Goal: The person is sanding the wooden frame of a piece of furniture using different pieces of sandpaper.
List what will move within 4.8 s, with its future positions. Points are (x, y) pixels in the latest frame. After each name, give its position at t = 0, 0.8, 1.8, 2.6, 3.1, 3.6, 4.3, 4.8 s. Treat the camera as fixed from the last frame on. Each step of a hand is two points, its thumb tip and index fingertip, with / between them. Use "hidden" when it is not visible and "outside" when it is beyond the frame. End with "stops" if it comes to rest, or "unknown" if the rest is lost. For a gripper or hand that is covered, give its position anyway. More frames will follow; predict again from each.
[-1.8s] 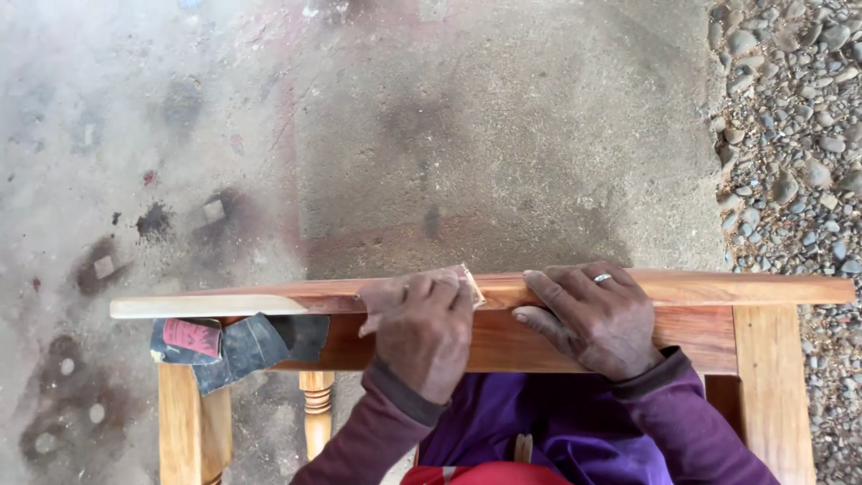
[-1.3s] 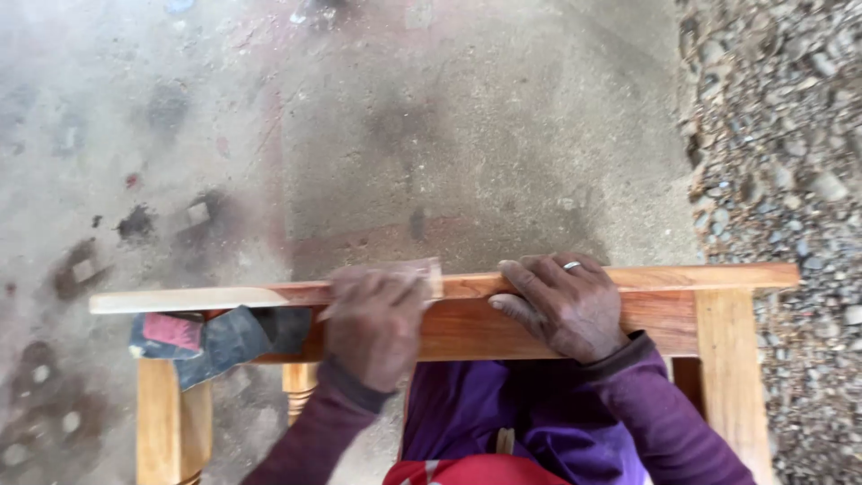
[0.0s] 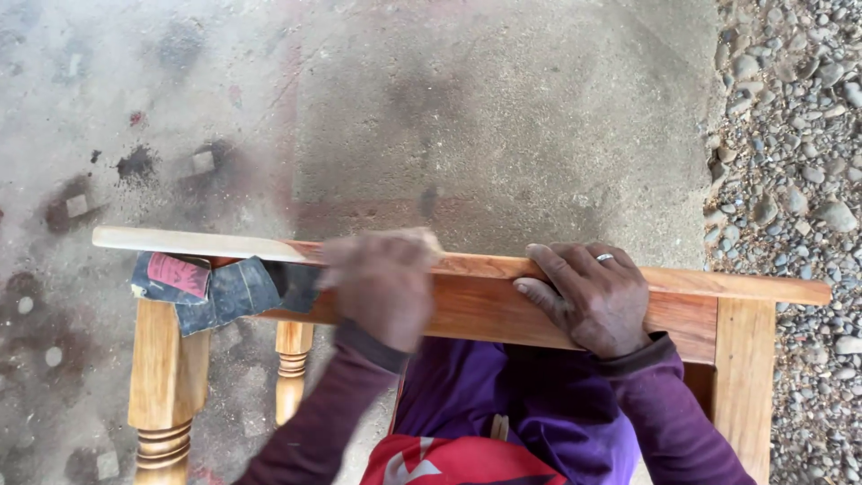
folded reddish-brown sandpaper: (404, 244) (439, 248) (443, 278) (475, 278) (506, 274) (506, 268) (434, 271) (411, 271)
left hand: (415, 261)/(413, 250) (446, 265)/(447, 249) (448, 276)/(427, 230) (474, 278)/(465, 233) (499, 279)/(486, 230) (496, 263)/(482, 224) (460, 281)/(455, 235) (443, 282)/(432, 234)
right hand: (522, 287)/(538, 253) (520, 286)/(536, 251) (541, 303)/(561, 275) (728, 273)/(729, 277) (734, 261)/(736, 271) (742, 277)/(741, 279) (755, 280)/(749, 278) (757, 284)/(754, 287)

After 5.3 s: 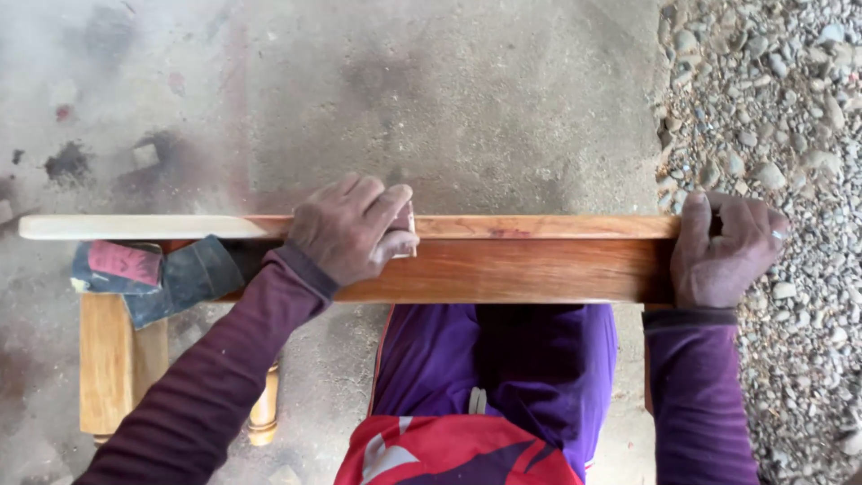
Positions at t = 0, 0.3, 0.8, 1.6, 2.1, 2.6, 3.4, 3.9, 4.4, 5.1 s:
folded reddish-brown sandpaper: (401, 225) (486, 223) (497, 225) (549, 216) (507, 219) (499, 216) (387, 232) (375, 232) (406, 233) (423, 233)
left hand: (426, 241)/(416, 194) (485, 234)/(473, 195) (501, 231)/(498, 190) (543, 232)/(531, 196) (506, 238)/(496, 191) (500, 226)/(487, 196) (404, 236)/(394, 193) (386, 239)/(376, 198) (411, 246)/(391, 204) (439, 245)/(425, 212)

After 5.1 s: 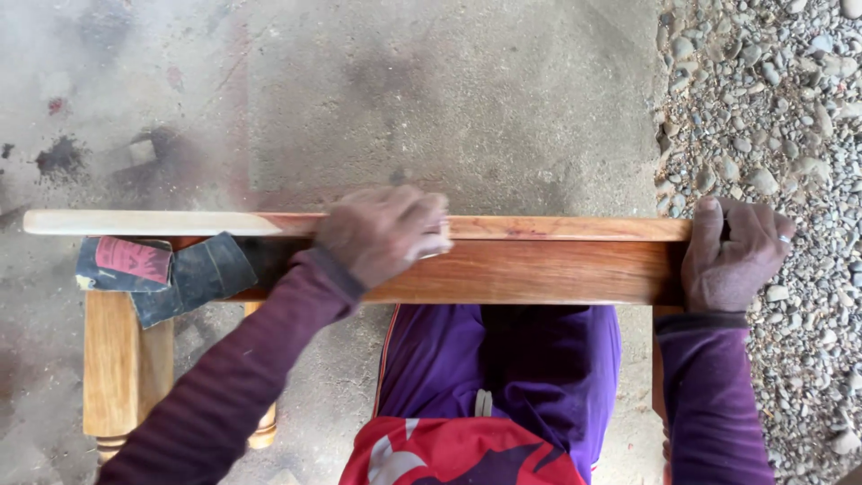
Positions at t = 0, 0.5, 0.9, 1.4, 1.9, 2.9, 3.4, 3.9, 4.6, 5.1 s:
folded reddish-brown sandpaper: (438, 230) (473, 223) (499, 225) (498, 223) (490, 224) (500, 214) (482, 216) (475, 212) (528, 214) (535, 218)
left hand: (453, 242)/(441, 209) (494, 232)/(479, 208) (519, 232)/(501, 209) (528, 237)/(509, 212) (518, 233)/(500, 214) (525, 232)/(505, 208) (507, 233)/(489, 204) (505, 224)/(488, 198) (540, 227)/(516, 209) (549, 236)/(531, 207)

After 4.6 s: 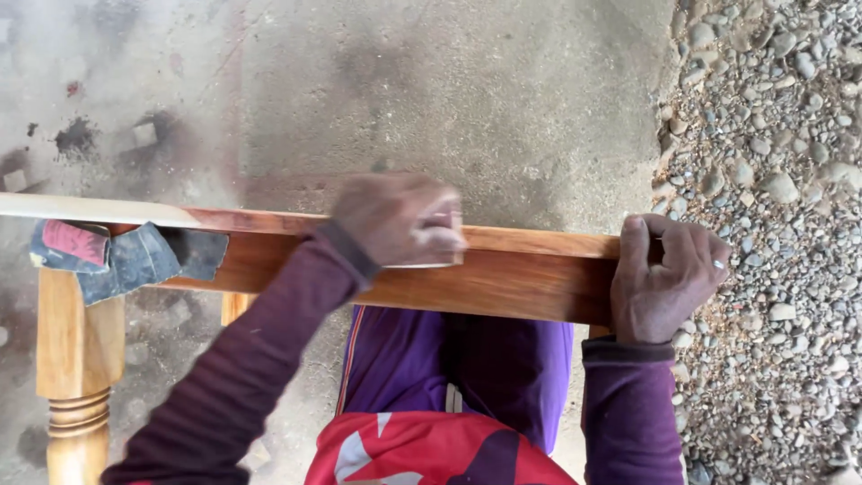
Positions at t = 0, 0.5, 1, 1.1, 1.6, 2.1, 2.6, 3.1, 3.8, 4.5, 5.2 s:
folded reddish-brown sandpaper: (442, 224) (448, 228) (438, 226) (499, 233) (469, 224) (506, 221) (479, 218) (504, 219) (422, 192) (501, 207) (434, 222)
left hand: (452, 238)/(430, 217) (461, 248)/(444, 216) (453, 247)/(439, 218) (491, 260)/(475, 226) (471, 242)/(455, 216) (510, 234)/(491, 208) (487, 228)/(463, 191) (502, 226)/(482, 184) (466, 215)/(438, 177) (511, 214)/(479, 181) (452, 257)/(438, 177)
right hand: (635, 225)/(636, 233) (641, 221)/(642, 232) (650, 222)/(650, 230) (651, 223)/(650, 229) (651, 221)/(650, 228) (651, 221)/(654, 230) (651, 220)/(654, 228) (650, 218)/(652, 227) stops

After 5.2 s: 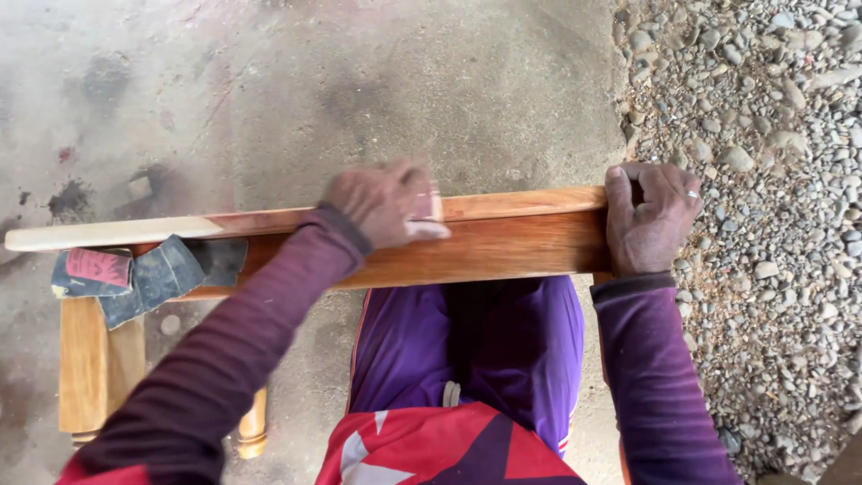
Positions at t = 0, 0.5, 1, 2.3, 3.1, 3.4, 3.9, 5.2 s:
folded reddish-brown sandpaper: (424, 203) (464, 199) (453, 200) (442, 197) (474, 191) (404, 192) (424, 197) (456, 190)
left hand: (445, 234)/(422, 161) (476, 235)/(445, 175) (472, 233)/(442, 178) (455, 233)/(429, 188) (470, 233)/(442, 200) (437, 233)/(413, 197) (452, 233)/(420, 195) (456, 242)/(441, 208)

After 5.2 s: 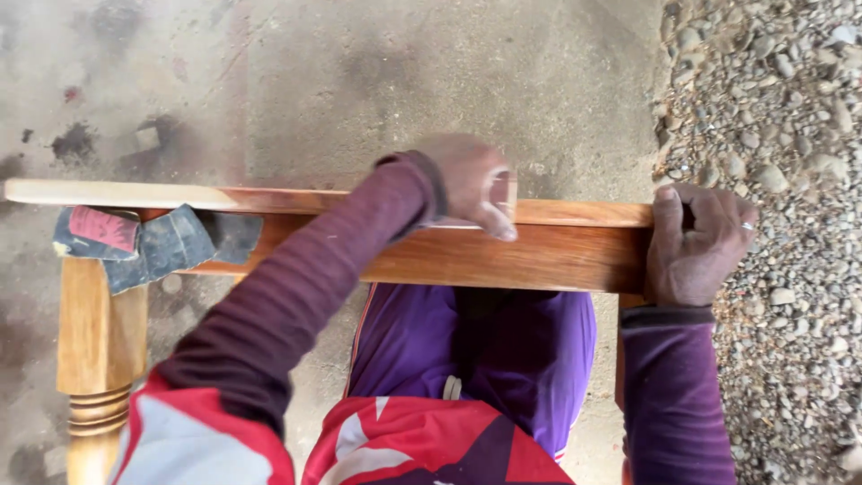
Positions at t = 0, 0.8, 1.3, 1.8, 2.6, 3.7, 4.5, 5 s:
folded reddish-brown sandpaper: (501, 193) (433, 190) (447, 182) (366, 188) (480, 207) (457, 194) (494, 200) (518, 203)
left hand: (496, 246)/(481, 208) (449, 243)/(430, 208) (459, 235)/(437, 193) (372, 236)/(353, 197) (468, 256)/(463, 216) (455, 247)/(447, 205) (476, 247)/(466, 218) (499, 251)/(483, 220)
right hand: (669, 201)/(667, 206) (676, 211)/(672, 208) (552, 199)/(556, 204) (438, 224)/(452, 203) (590, 247)/(621, 211) (578, 239)/(621, 208) stops

